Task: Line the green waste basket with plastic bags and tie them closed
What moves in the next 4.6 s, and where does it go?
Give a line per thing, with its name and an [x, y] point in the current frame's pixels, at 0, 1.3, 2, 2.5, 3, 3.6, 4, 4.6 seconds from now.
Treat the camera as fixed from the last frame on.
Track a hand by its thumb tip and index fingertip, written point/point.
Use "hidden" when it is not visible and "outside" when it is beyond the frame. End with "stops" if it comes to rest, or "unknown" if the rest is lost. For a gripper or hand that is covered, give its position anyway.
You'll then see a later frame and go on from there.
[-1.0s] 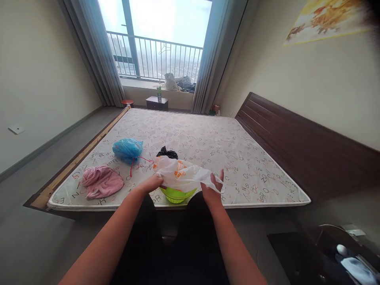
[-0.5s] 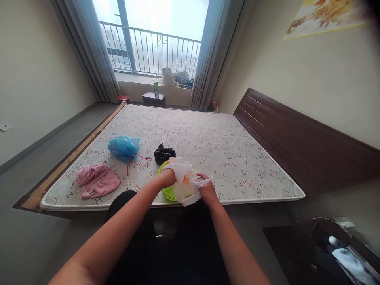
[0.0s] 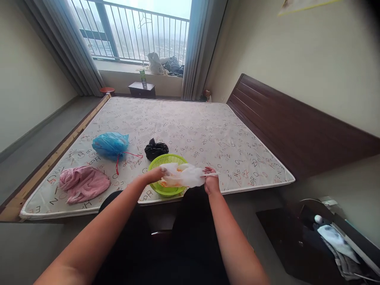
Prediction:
white plastic bag with orange print: [181, 176] [169, 178] [171, 175] [171, 182] [169, 189] [165, 193] [165, 191] [161, 187]
green waste basket: [168, 176] [168, 176] [168, 176] [168, 176] [168, 176] [164, 201] [163, 197] [160, 193]
right hand: [202, 171]/[203, 168] [189, 175]/[187, 174] [187, 174]/[188, 169] [193, 177]/[191, 175] [188, 177]/[187, 174] [186, 174]/[184, 180] [182, 172]/[181, 177] [181, 181]/[180, 176]

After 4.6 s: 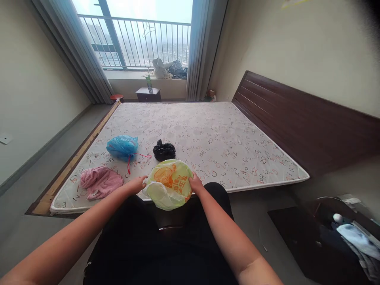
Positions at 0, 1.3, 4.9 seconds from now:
white plastic bag with orange print: [169, 184] [168, 178] [156, 182]
green waste basket: [169, 185] [178, 174] [179, 169]
left hand: [147, 186]/[148, 180] [175, 185]/[173, 186] unknown
right hand: [189, 179]/[187, 174] [186, 176]/[184, 170] [178, 177]/[175, 174]

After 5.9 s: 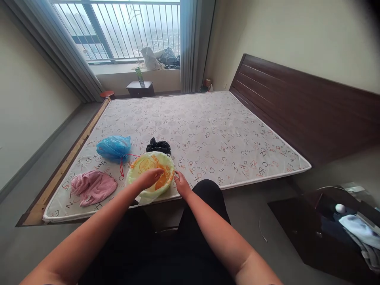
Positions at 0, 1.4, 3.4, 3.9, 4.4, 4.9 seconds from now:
white plastic bag with orange print: [151, 176] [158, 178] [156, 186] [157, 179] [158, 187] [159, 195]
green waste basket: [151, 178] [158, 179] [156, 187] [157, 183] [157, 190] [158, 196]
black plastic bag: [159, 146] [159, 146] [106, 173] [140, 193] [130, 198] [112, 209]
right hand: [174, 175]/[174, 170] [180, 176]/[180, 174] [152, 157]/[156, 158] [154, 190]/[153, 187] unknown

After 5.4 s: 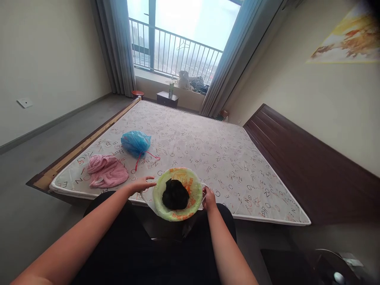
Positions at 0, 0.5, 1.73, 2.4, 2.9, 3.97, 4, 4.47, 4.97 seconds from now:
white plastic bag with orange print: [177, 194] [180, 184] [178, 185] [171, 183] [170, 182] [168, 171] [168, 171] [167, 173] [170, 180]
green waste basket: [178, 196] [180, 186] [179, 186] [172, 186] [173, 185] [168, 175] [168, 175] [168, 176] [170, 181]
left hand: [157, 185]/[154, 182] [157, 179]/[154, 180] [160, 190]/[159, 186] [150, 168]/[153, 172] [144, 166]/[149, 168] [152, 169]/[156, 167] [153, 170]/[157, 169] [154, 172]/[155, 175] [156, 177]/[157, 174]
right hand: [204, 186]/[204, 191] [205, 185]/[204, 188] [171, 206]/[162, 193] [165, 207]/[152, 201] [161, 210]/[155, 193] [194, 168]/[189, 170] [193, 167]/[190, 169] [186, 173]/[189, 171] [189, 174]/[187, 176]

